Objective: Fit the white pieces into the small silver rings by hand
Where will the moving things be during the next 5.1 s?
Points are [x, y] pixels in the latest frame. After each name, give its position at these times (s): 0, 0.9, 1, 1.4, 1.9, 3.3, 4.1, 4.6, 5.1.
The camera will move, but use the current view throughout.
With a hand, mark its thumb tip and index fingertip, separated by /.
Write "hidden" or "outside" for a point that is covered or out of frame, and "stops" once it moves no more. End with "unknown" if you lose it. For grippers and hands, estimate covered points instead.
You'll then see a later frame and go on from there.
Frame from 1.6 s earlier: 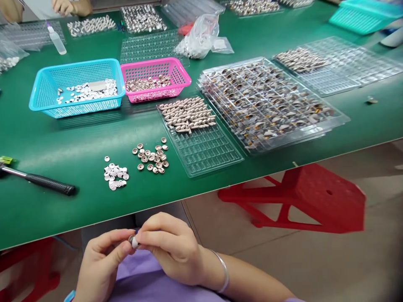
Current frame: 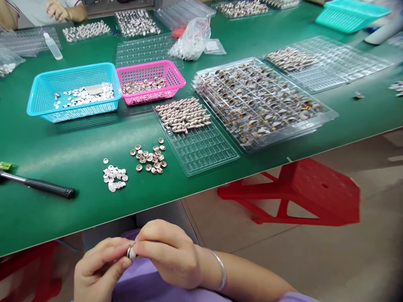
small white piece with silver ring: [132, 253] [133, 255] [133, 255] [133, 254] [133, 257] [137, 255] [140, 258] stops
left hand: [127, 260]/[126, 250] [131, 261]/[132, 253] [131, 261]/[133, 253] [125, 264]/[130, 255] [123, 267]/[130, 259] [125, 263]/[133, 259] [127, 266]/[134, 266] unknown
right hand: [150, 253]/[132, 254] [150, 251]/[134, 255] [150, 251]/[133, 255] [144, 253]/[132, 254] [143, 256]/[132, 258] [147, 251]/[140, 261] [155, 254]/[142, 263] [152, 256]/[143, 263] [152, 253]/[140, 262]

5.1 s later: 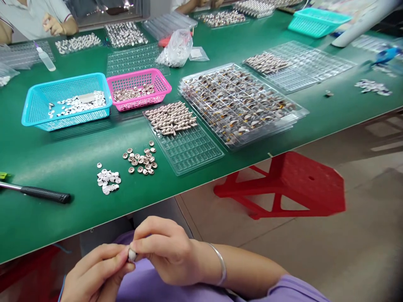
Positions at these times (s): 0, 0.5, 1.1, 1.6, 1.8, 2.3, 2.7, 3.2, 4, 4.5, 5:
small white piece with silver ring: [132, 254] [131, 254] [133, 253] [134, 259] [135, 259] [138, 256] [137, 247] [137, 245] [140, 240] [140, 241] [141, 245]
left hand: [121, 262]/[130, 262] [132, 255]/[130, 262] [129, 256]/[132, 264] [129, 258]/[134, 275] [130, 264]/[136, 268] [129, 261]/[140, 262] [129, 252]/[139, 250] [129, 252]/[138, 247] [135, 251]/[140, 241] stops
right hand: [142, 248]/[131, 257] [132, 255]/[134, 256] [138, 253]/[135, 258] [139, 262]/[139, 270] [140, 262]/[140, 274] [150, 262]/[142, 272] [151, 244]/[142, 251] [151, 246]/[137, 251] [145, 240]/[140, 242] [148, 240]/[141, 243] [146, 243]/[143, 247]

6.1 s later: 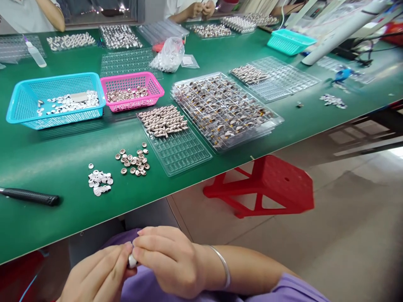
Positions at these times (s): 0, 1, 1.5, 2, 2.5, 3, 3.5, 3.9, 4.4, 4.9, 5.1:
left hand: [118, 273]/[132, 261] [120, 280]/[132, 266] [112, 289]/[130, 264] [123, 272]/[133, 264] [131, 257]/[144, 263] [131, 262]/[136, 256] [134, 266]/[139, 263] [135, 266]/[137, 256] [136, 268]/[137, 259] [137, 269]/[139, 262] [136, 268]/[138, 266]
right hand: [149, 263]/[133, 260] [150, 265]/[135, 269] [152, 253]/[137, 264] [145, 271]/[136, 264] [149, 252]/[136, 256] [149, 255]/[134, 257] [152, 272]/[137, 264] [153, 266]/[135, 261] [154, 271]/[135, 261] stops

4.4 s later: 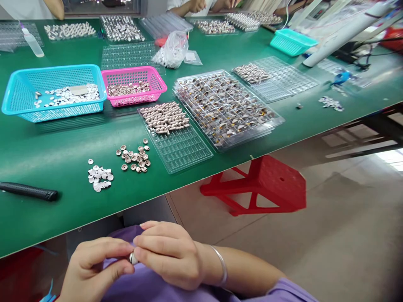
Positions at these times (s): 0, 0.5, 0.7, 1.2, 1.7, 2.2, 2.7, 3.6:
small white piece with silver ring: [133, 258] [136, 258] [136, 258] [134, 258] [131, 251] [129, 247] [131, 248] [133, 259]
left hand: [136, 264]/[138, 255] [138, 265]/[140, 258] [137, 264]/[139, 262] [129, 267]/[136, 259] [123, 259]/[132, 254] [123, 253]/[133, 245] [114, 256]/[127, 247] [123, 266]/[133, 258]
right hand: [155, 267]/[136, 257] [154, 265]/[140, 259] [155, 267]/[138, 259] [152, 258]/[135, 260] [146, 250]/[131, 256] [141, 248]/[130, 249] [142, 250]/[132, 249] [140, 258]/[134, 265]

